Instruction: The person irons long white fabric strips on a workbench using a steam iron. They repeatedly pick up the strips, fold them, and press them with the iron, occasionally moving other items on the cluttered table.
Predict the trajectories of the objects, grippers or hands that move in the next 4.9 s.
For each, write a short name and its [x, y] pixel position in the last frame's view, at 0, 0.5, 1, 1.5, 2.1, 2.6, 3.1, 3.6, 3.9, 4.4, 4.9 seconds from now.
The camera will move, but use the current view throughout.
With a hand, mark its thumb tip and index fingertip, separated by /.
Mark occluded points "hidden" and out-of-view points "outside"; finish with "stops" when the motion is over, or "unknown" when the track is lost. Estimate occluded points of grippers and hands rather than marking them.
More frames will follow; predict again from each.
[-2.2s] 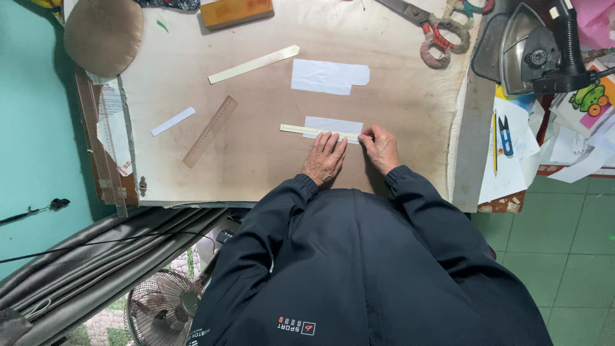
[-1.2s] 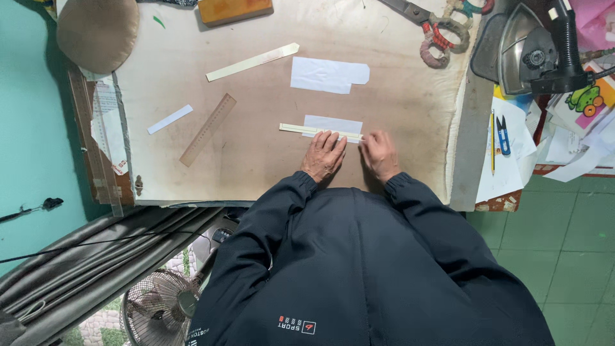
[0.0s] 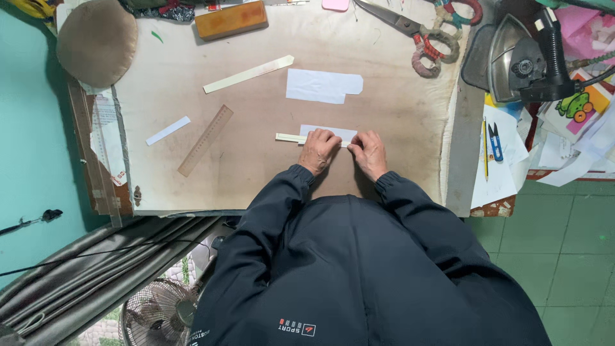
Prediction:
steam iron: [522, 63] [522, 63] [515, 65] [496, 90] [375, 166] [378, 164] [365, 161] [339, 156] [327, 154] [319, 149] [320, 152]
short transparent brown ruler: [206, 140] [206, 140] [206, 140] [206, 140] [206, 140] [206, 140] [206, 140] [206, 140] [206, 140] [210, 135] [221, 140]
narrow cream template strip: [315, 141] [318, 139] [323, 139] [327, 137] [325, 138] [327, 139] [327, 139] [317, 138] [313, 138] [307, 138] [307, 138]
left hand: [346, 145]/[344, 144] [350, 152]/[350, 151] [345, 152]/[346, 152] [343, 148]/[345, 148] [348, 148]/[348, 147] [331, 146]/[322, 139] [309, 138]/[303, 138] [304, 137]/[300, 135] [300, 134]/[298, 132] [212, 142]/[201, 131] [220, 144]/[216, 139]
right hand: [346, 147]/[351, 146] [355, 141]/[359, 139] [520, 57]/[555, 43] [498, 87]/[510, 86] [380, 183]/[378, 163] [384, 179]/[383, 162] [368, 175]/[370, 161] [340, 170]/[344, 156] [319, 165]/[333, 154] [316, 162]/[324, 151] [317, 166]/[326, 153]

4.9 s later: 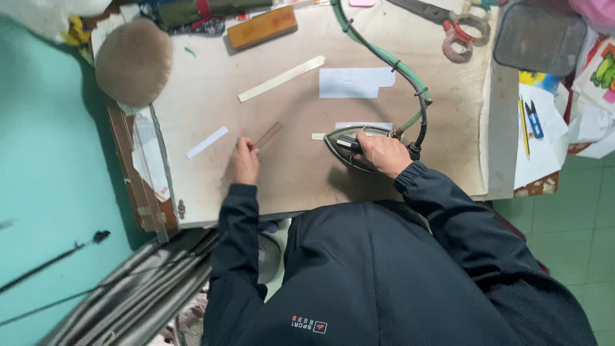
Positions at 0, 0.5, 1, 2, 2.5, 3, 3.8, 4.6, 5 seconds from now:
steam iron: [357, 148] [388, 158] [409, 160] [544, 38] stops
short transparent brown ruler: [258, 146] [320, 148] [343, 149] [353, 177] [255, 167] [243, 171] stops
narrow cream template strip: [319, 136] [319, 136] [319, 136] [319, 136] [333, 135] [342, 134] stops
left hand: [258, 149]/[253, 145] [334, 148]/[344, 143] [357, 149]/[374, 146] [369, 178]/[387, 170] [270, 162]/[268, 153] [361, 147]/[359, 143] [357, 139]/[354, 136] [346, 134]/[347, 122] [342, 133]/[349, 131]
right hand: [358, 161]/[366, 148] [385, 169]/[394, 155] [406, 166]/[422, 162] outside [384, 142]/[381, 134] [376, 146]/[370, 136] [371, 142]/[374, 139] [373, 135]/[375, 125] [372, 136]/[375, 132]

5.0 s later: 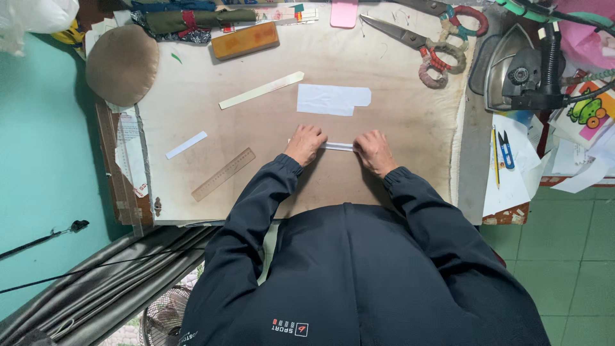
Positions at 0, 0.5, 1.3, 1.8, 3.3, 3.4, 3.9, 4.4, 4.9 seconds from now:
steam iron: [518, 73] [518, 73] [518, 73] [519, 71] [356, 143] [350, 144] [332, 145] [322, 146] [323, 149]
narrow cream template strip: [332, 147] [331, 147] [329, 145] [329, 142] [302, 135] stops
small rectangular white fabric strip: [339, 146] [343, 149] [351, 149] stops
left hand: [320, 145]/[327, 143] [329, 147]/[324, 152] [356, 147]/[331, 149] [350, 149]/[344, 150] [323, 160]/[321, 143] [320, 160]/[320, 145] [278, 160]/[281, 148] [232, 179]/[223, 170] [231, 175]/[222, 168]
right hand: [349, 150]/[352, 146] [356, 157]/[352, 152] [370, 158]/[362, 148] [537, 46]/[565, 52] [358, 154]/[362, 139] [351, 153]/[355, 139] [326, 155]/[339, 140] [315, 155]/[325, 140] [320, 156]/[328, 143]

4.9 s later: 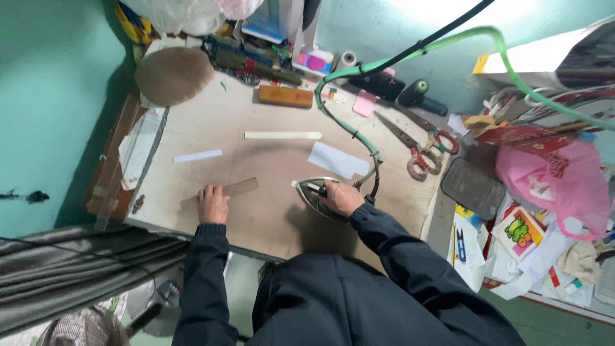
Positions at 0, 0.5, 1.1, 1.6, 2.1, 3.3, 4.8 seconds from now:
steam iron: [323, 197] [337, 205] [370, 228] [385, 241] [471, 206] [482, 190] [482, 190]
short transparent brown ruler: [221, 193] [247, 180] [320, 189] [327, 197] [351, 214] [262, 158] [261, 160]
narrow cream template strip: [294, 184] [294, 184] [294, 184] [294, 184] [294, 184] [326, 196] [311, 135]
small rectangular white fabric strip: [359, 195] [359, 195] [359, 195] [359, 195] [359, 195] [336, 201] [315, 137]
left hand: [229, 195]/[223, 186] [254, 176]/[255, 172] [334, 195]/[338, 193] [338, 208]/[347, 203] [361, 228]/[372, 219] [277, 165]/[279, 161] [192, 156]/[193, 155]
right hand: [319, 202]/[328, 193] [334, 213]/[342, 204] [372, 237]/[377, 229] [386, 250]/[393, 244] [473, 196]/[480, 207] [359, 216]/[363, 206] [331, 144]/[333, 143]

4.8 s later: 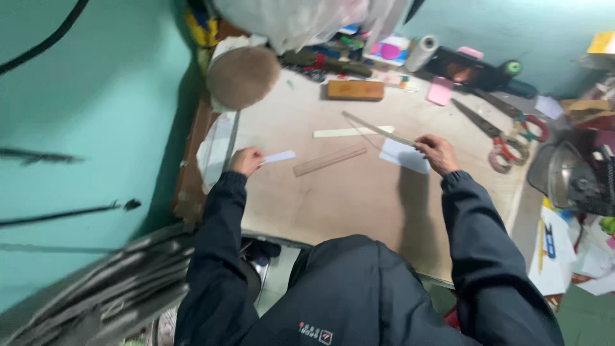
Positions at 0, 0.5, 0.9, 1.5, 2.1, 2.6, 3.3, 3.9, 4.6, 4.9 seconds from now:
steam iron: [571, 179] [571, 179] [571, 179] [571, 179] [571, 179] [571, 179] [571, 179] [571, 180] [383, 224] [359, 211]
narrow cream template strip: [381, 132] [379, 115] stops
small rectangular white fabric strip: [388, 135] [383, 116] stops
notched white fabric piece: [405, 156] [405, 158] [418, 163] [419, 206] [418, 200] [414, 205] [419, 187] stops
notched white fabric piece: hidden hidden hidden [424, 218] [423, 215] [414, 225] stops
left hand: [266, 160]/[267, 159] [309, 169]/[309, 167] [414, 166]/[437, 150] [405, 208]/[403, 200] [391, 199]/[395, 195] [390, 192]/[388, 182] [384, 214]/[376, 201] [386, 215]/[379, 213] [331, 201]/[329, 192] [327, 201]/[327, 192]
right hand: [409, 143]/[410, 141] [430, 150]/[441, 146] [433, 168]/[437, 168] [443, 208]/[447, 204] [444, 208]/[446, 206] [436, 205]/[443, 203] [538, 186]/[536, 187] [581, 172]/[590, 162] [390, 237]/[393, 227] [364, 223]/[370, 213]

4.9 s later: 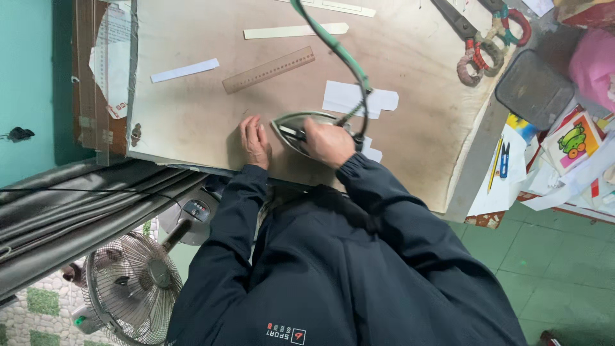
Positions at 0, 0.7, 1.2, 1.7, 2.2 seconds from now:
steam iron: [307, 136] [426, 156] [314, 99] [386, 109] [524, 113]
left hand: [260, 124]/[260, 113] [267, 121]/[266, 114] [263, 124]/[262, 115] [263, 121]/[261, 115] [244, 181]/[225, 173]
right hand: [307, 149]/[313, 137] [427, 160]/[438, 154] [314, 109]/[320, 102] [378, 118]/[386, 105] [521, 101]/[536, 108]

